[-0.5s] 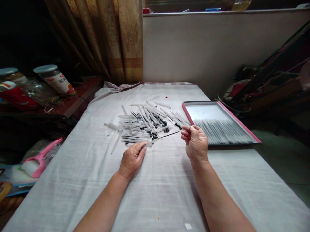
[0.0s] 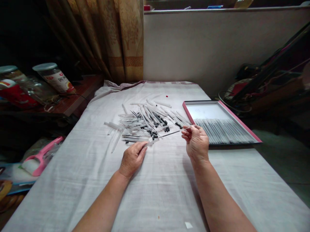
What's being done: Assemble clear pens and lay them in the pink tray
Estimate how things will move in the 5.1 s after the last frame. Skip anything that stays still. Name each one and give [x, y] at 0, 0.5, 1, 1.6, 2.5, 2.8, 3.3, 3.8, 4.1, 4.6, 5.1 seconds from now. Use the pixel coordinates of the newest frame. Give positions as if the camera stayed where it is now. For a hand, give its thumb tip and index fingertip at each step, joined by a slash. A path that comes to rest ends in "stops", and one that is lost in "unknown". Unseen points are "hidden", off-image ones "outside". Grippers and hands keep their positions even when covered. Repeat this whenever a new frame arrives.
clear pen barrel: [147, 145] [147, 145] [147, 145] [144, 141] [152, 146] stops
left hand: [145, 148]/[148, 143] [145, 148]/[148, 144] [145, 149]/[149, 144] [142, 145]/[144, 141] [148, 151]/[151, 145] stops
right hand: [191, 124]/[193, 127] [186, 126]/[188, 128] [186, 126]/[187, 129] [157, 145]/[151, 141] [164, 145]/[162, 144] [165, 147]/[162, 145] [165, 145]/[166, 155] [165, 147]/[164, 151] [164, 149]/[162, 145] [165, 148]/[163, 149] [164, 149]/[162, 145]

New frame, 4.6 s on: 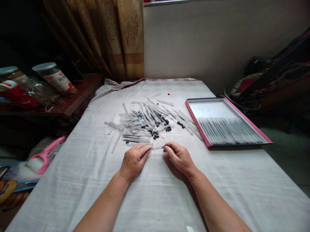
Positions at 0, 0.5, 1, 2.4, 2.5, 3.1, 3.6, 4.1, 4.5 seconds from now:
clear pen barrel: [154, 148] [153, 148] [155, 147] [168, 140] [170, 142] [163, 149] [160, 156] [157, 155] [166, 144]
left hand: [149, 152]/[153, 147] [149, 152]/[153, 147] [148, 150]/[148, 151] [141, 136]/[141, 134] [144, 145]/[143, 143] [147, 150]/[146, 148] [152, 156]/[151, 154] [151, 154]/[150, 154] [148, 148]/[145, 138]
right hand: [166, 148]/[164, 150] [165, 149]/[163, 146] [167, 146]/[166, 145] [172, 145]/[168, 141] [174, 146]/[169, 143] [171, 151]/[166, 151] [165, 159]/[162, 162] [161, 157]/[158, 161] [172, 148]/[168, 148]

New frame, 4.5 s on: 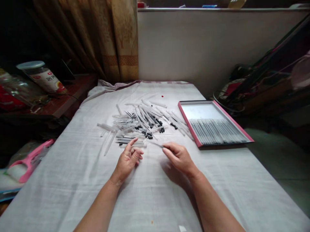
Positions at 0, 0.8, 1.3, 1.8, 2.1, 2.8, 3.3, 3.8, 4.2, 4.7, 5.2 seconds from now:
clear pen barrel: [159, 145] [223, 132] hidden hidden hidden hidden hidden hidden hidden hidden hidden
clear pen barrel: hidden hidden hidden hidden [161, 130] [168, 135] [169, 134] [144, 143] [148, 150] [150, 151] [153, 150]
black ink refill: hidden hidden hidden hidden hidden [176, 140] [190, 134] [177, 141] [171, 143] [171, 143] hidden
left hand: [141, 150]/[138, 140] [145, 153]/[144, 148] [143, 153]/[144, 148] [144, 154]/[145, 149] [144, 154]/[145, 150] [147, 149]/[150, 147] [167, 136]/[164, 134] [146, 143]/[144, 135] [149, 152]/[148, 148] [151, 152]/[150, 148] [152, 151]/[153, 144]
right hand: [165, 149]/[161, 149] [221, 130]/[219, 128] [181, 129]/[177, 127] [155, 135]/[156, 136] [160, 137]/[159, 138] [183, 135]/[183, 135] [212, 129]/[204, 131] [197, 133]/[190, 134] [193, 134]/[186, 135] [189, 135]/[182, 136] [155, 153]/[153, 142]

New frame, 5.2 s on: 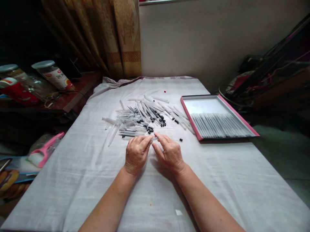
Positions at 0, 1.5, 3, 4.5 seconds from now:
small black pen plug: [181, 139] [158, 141] [156, 143] [169, 134]
left hand: [151, 142]/[153, 136] [151, 145]/[154, 140] [152, 145]/[154, 142] [146, 143]/[147, 145]
right hand: [155, 143]/[152, 133] [161, 144]/[159, 144] [159, 143]/[159, 147] [171, 134]/[170, 139]

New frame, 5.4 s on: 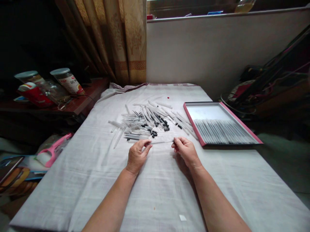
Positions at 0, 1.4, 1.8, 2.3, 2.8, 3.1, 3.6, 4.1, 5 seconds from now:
clear pen barrel: [162, 142] [174, 140] [170, 143] [167, 146] [166, 149] [166, 150] [173, 141] stops
left hand: [151, 145]/[151, 144] [158, 138]/[158, 137] [158, 141]/[155, 141] [158, 145]/[157, 144] [160, 149]/[160, 149] [160, 149]/[161, 149] [153, 141]/[155, 139] [140, 131]/[142, 130] [151, 131]/[151, 129]
right hand: [174, 137]/[174, 144] [175, 142]/[170, 140] [172, 147]/[167, 145] [170, 149]/[165, 148] [170, 152]/[165, 153] [169, 151]/[165, 153] [176, 142]/[171, 145] stops

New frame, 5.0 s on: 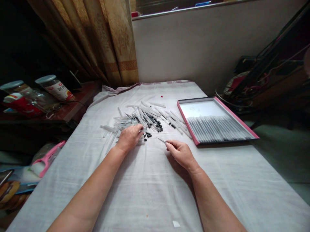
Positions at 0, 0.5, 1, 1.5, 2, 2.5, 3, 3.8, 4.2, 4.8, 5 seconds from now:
clear pen barrel: [166, 142] [159, 151] [155, 153] [153, 152] [153, 151] [226, 120] [226, 126] hidden hidden hidden hidden
clear pen barrel: hidden hidden hidden hidden hidden hidden hidden hidden [156, 111] [158, 112] [154, 132]
left hand: [142, 133]/[143, 131] [143, 149]/[145, 147] [147, 154]/[149, 151] [147, 153]/[149, 152] [146, 152]/[148, 149] [144, 150]/[147, 146] [144, 150]/[147, 147] [143, 150]/[147, 148] [143, 150]/[148, 149] [142, 149]/[147, 147] [139, 147]/[140, 139]
right hand: [166, 144]/[162, 146] [160, 152]/[155, 152] [158, 155]/[155, 155] [157, 155]/[153, 155] [156, 154]/[153, 154] [221, 121]/[222, 119] [224, 125]/[223, 124] [182, 119]/[180, 118] [159, 115]/[159, 115] [160, 117]/[161, 116] [157, 133]/[157, 133]

